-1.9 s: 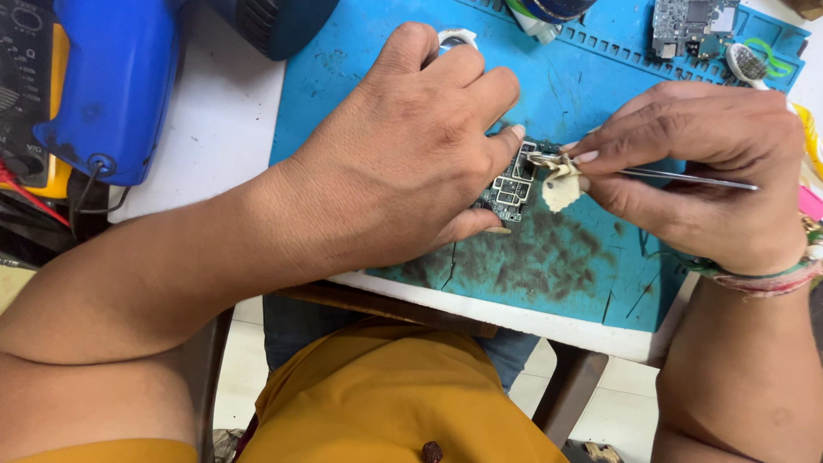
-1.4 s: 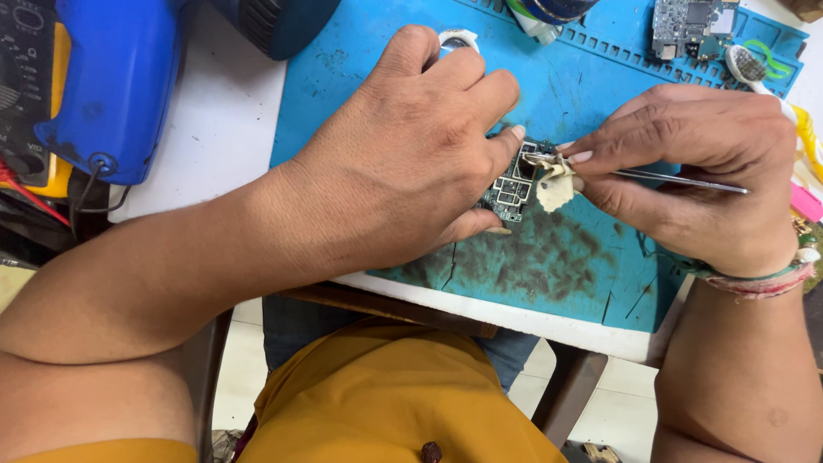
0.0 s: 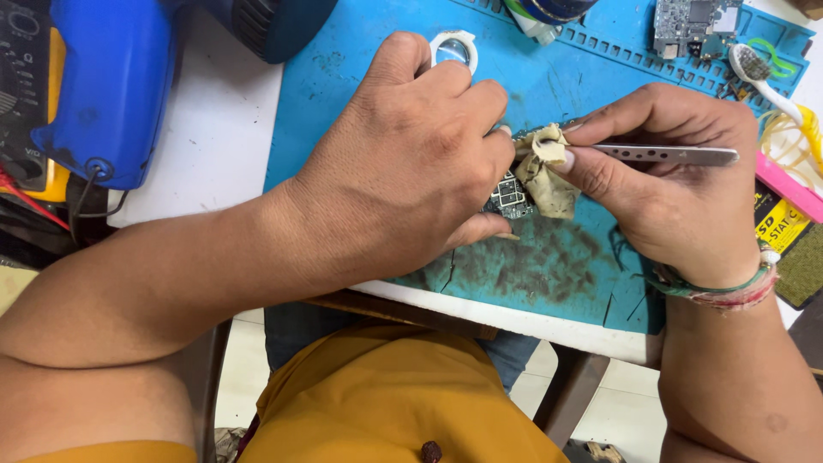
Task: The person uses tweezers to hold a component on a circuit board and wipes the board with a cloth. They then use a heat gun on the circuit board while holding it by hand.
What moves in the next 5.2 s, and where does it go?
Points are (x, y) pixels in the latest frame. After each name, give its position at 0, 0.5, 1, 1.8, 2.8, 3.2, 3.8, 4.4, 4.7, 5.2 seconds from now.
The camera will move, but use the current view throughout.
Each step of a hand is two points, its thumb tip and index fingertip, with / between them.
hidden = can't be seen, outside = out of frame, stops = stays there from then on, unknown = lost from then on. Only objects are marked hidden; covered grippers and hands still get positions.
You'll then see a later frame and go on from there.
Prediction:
right hand: (564, 161)/(579, 144) (564, 164)/(578, 151) (568, 176)/(571, 161) (575, 171)/(583, 157) (568, 158)/(582, 146) stops

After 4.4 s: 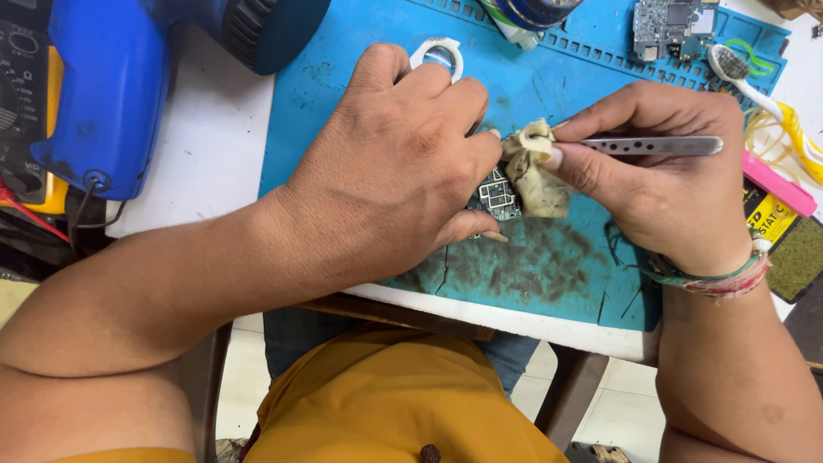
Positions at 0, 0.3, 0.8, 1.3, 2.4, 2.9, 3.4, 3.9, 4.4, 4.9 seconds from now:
small green circuit board with long narrow strip: (498, 190) (497, 190) (497, 190) (490, 192) (500, 156) (502, 155) (497, 164) (491, 176) (491, 176) (493, 194)
stained pale yellow cloth: (536, 170) (536, 173) (536, 173) (525, 186) (500, 196) (502, 195) (504, 197) (509, 190) (508, 194) (530, 182)
curved metal tweezers: (617, 147) (617, 150) (617, 154) (608, 191) (591, 231) (593, 231) (594, 225) (597, 214) (598, 217) (617, 173)
left hand: (489, 237)/(466, 161) (489, 235)/(467, 162) (490, 238)/(464, 164) (485, 237)/(463, 162) (483, 229)/(465, 163) (483, 226)/(466, 161) (481, 220)/(468, 160) (488, 233)/(467, 160) stops
right hand: (555, 156)/(570, 138) (555, 157)/(570, 141) (558, 161)/(569, 142) (541, 176)/(552, 169) (522, 193)/(529, 188) (525, 194)/(532, 185) (528, 195)/(536, 191) (531, 183)/(544, 184) (530, 186)/(544, 185) (548, 171)/(566, 155)

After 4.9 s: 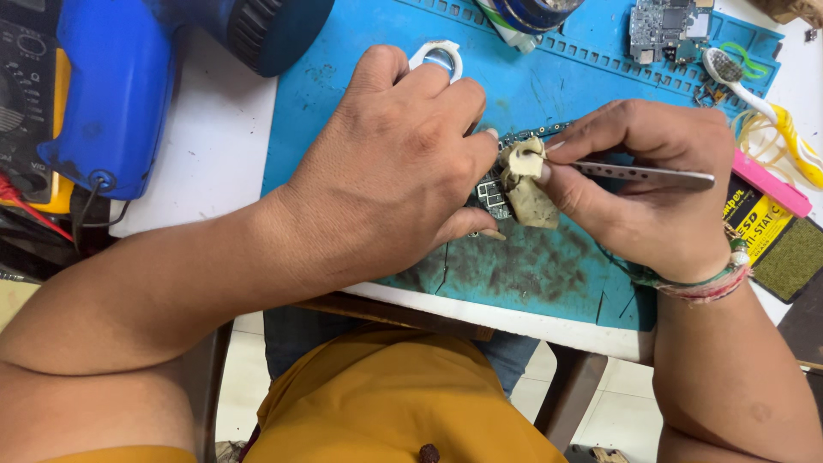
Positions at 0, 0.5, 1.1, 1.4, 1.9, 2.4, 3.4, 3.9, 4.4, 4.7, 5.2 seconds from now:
stained pale yellow cloth: (529, 180) (530, 173) (525, 164) (526, 166) (529, 167) (528, 164) (595, 48) (597, 52) (632, 23) stops
curved metal tweezers: (615, 171) (618, 153) (613, 146) (614, 147) (617, 145) (616, 144) hidden hidden (799, 62) (759, 98) (673, 152)
left hand: (484, 234)/(465, 162) (485, 236)/(463, 161) (484, 232)/(466, 158) (485, 234)/(467, 159) (486, 234)/(469, 157) (485, 235)/(472, 156) (481, 242)/(476, 143) (475, 236)/(477, 149) (474, 231)/(473, 151) (468, 227)/(472, 155) (456, 219)/(471, 162)
right hand: (547, 170)/(564, 154) (546, 159)/(565, 147) (539, 150)/(559, 144) (540, 148)/(559, 135) (541, 150)/(560, 136) (541, 150)/(559, 138) (805, 71)/(759, 33) (787, 88)/(734, 68) (814, 108)/(730, 25) (813, 147)/(732, 38) (599, 131)/(612, 126)

